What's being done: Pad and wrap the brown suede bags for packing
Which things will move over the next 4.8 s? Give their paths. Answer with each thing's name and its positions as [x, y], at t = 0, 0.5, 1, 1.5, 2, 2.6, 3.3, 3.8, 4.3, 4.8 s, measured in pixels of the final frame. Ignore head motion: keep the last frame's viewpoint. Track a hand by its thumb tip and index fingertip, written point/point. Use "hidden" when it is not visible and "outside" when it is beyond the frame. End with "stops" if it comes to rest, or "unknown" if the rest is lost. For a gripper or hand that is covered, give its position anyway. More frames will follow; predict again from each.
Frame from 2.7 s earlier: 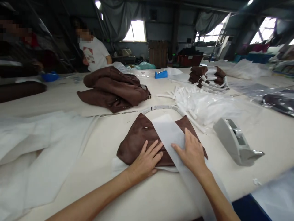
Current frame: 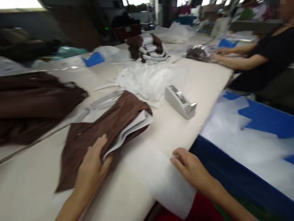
white foam strip: [158, 178] [149, 180] [143, 163] [92, 120] [92, 120] [92, 120] [92, 120] [92, 120] [92, 120] [99, 119]
brown suede bag: [106, 138] [105, 134] [104, 132] [118, 137] [113, 145] stops
left hand: [116, 150]/[114, 136] [97, 158]/[97, 138] [95, 161]/[102, 140] [120, 164]/[121, 150] [109, 156]/[116, 147] [128, 162]/[121, 139] [128, 162]/[120, 138] [128, 163]/[120, 138] [126, 163]/[117, 137] [89, 123]/[99, 124]
right hand: [174, 158]/[173, 157] [160, 183]/[158, 179] [114, 206]/[114, 177] [131, 176]/[113, 172] [147, 151]/[129, 152] [149, 154]/[132, 155] [105, 119]/[109, 116] [100, 108]/[105, 110] [113, 105]/[114, 107] [111, 121]/[112, 123]

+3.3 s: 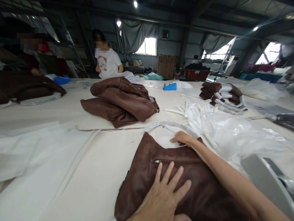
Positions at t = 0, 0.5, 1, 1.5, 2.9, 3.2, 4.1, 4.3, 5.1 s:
white foam strip: [171, 140] [171, 140] [171, 140] [176, 143] [175, 131] [177, 149] [182, 170] [183, 174] outside
left hand: outside/[191, 183] outside/[192, 183] outside/[192, 182] [174, 147]/[174, 149] [177, 118]/[177, 116] [181, 158]/[187, 155] [190, 192]/[188, 192] [188, 197]/[186, 200] outside/[193, 203]
right hand: [170, 141]/[176, 141] [173, 130]/[175, 134] [185, 134]/[182, 135] [178, 148]/[176, 150] [176, 155]/[173, 153] [186, 149]/[186, 151] outside outside outside

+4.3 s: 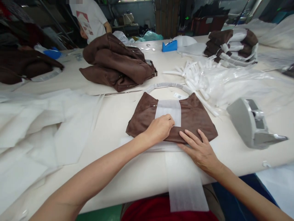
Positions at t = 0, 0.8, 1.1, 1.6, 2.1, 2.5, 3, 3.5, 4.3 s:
white foam strip: [169, 112] [179, 170] [178, 173] [167, 164] [174, 132] [169, 126] stops
left hand: [172, 124]/[172, 127] [159, 150]/[175, 128] [157, 147]/[175, 131] [161, 139]/[176, 126] [155, 147]/[171, 135] [159, 129]/[158, 134] [170, 131]/[173, 115] [170, 130]/[171, 115] [168, 123]/[162, 106]
right hand: [187, 148]/[177, 145] [196, 188]/[180, 182] [196, 196]/[181, 185] [174, 197]/[161, 188] [182, 125]/[185, 134] [167, 113]/[172, 117] [170, 114]/[171, 118] [185, 103]/[184, 105] [169, 111]/[168, 103]

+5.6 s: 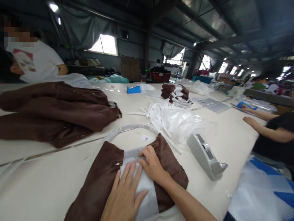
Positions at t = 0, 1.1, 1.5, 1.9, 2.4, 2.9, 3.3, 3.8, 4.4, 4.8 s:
piece of clear tape: hidden [220, 160] [235, 192] [235, 200] [144, 165] hidden hidden hidden hidden hidden
left hand: [144, 189]/[141, 168] [143, 189]/[141, 166] [145, 189]/[143, 167] [146, 190]/[142, 169] [146, 192]/[142, 169] [147, 193]/[141, 171] [144, 193]/[140, 170] [131, 198]/[136, 174] stops
right hand: [142, 158]/[140, 157] [219, 157]/[223, 163] [236, 179]/[238, 185] [233, 192]/[240, 205] [152, 172]/[156, 172] [144, 148]/[146, 145] [143, 199]/[140, 172] [168, 181]/[163, 163] [218, 156]/[218, 162] [229, 162]/[230, 166]

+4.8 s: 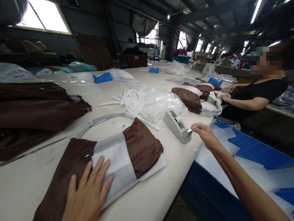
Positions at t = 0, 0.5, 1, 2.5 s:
piece of clear tape: [190, 130] [193, 154] [117, 168] hidden
left hand: [106, 181]/[108, 160] [110, 181]/[109, 162] [112, 182]/[110, 166] [94, 187]/[93, 168]
right hand: [191, 128]/[193, 131] [193, 146]/[198, 153] [119, 169]/[128, 168] [116, 174]/[113, 157]

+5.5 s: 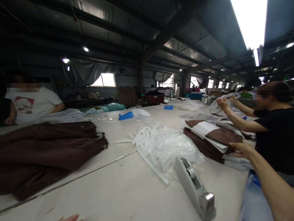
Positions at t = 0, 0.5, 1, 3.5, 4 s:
white foam strip: [204, 128] [196, 126] stops
brown suede bag: [51, 138] [51, 138] [51, 138] outside outside

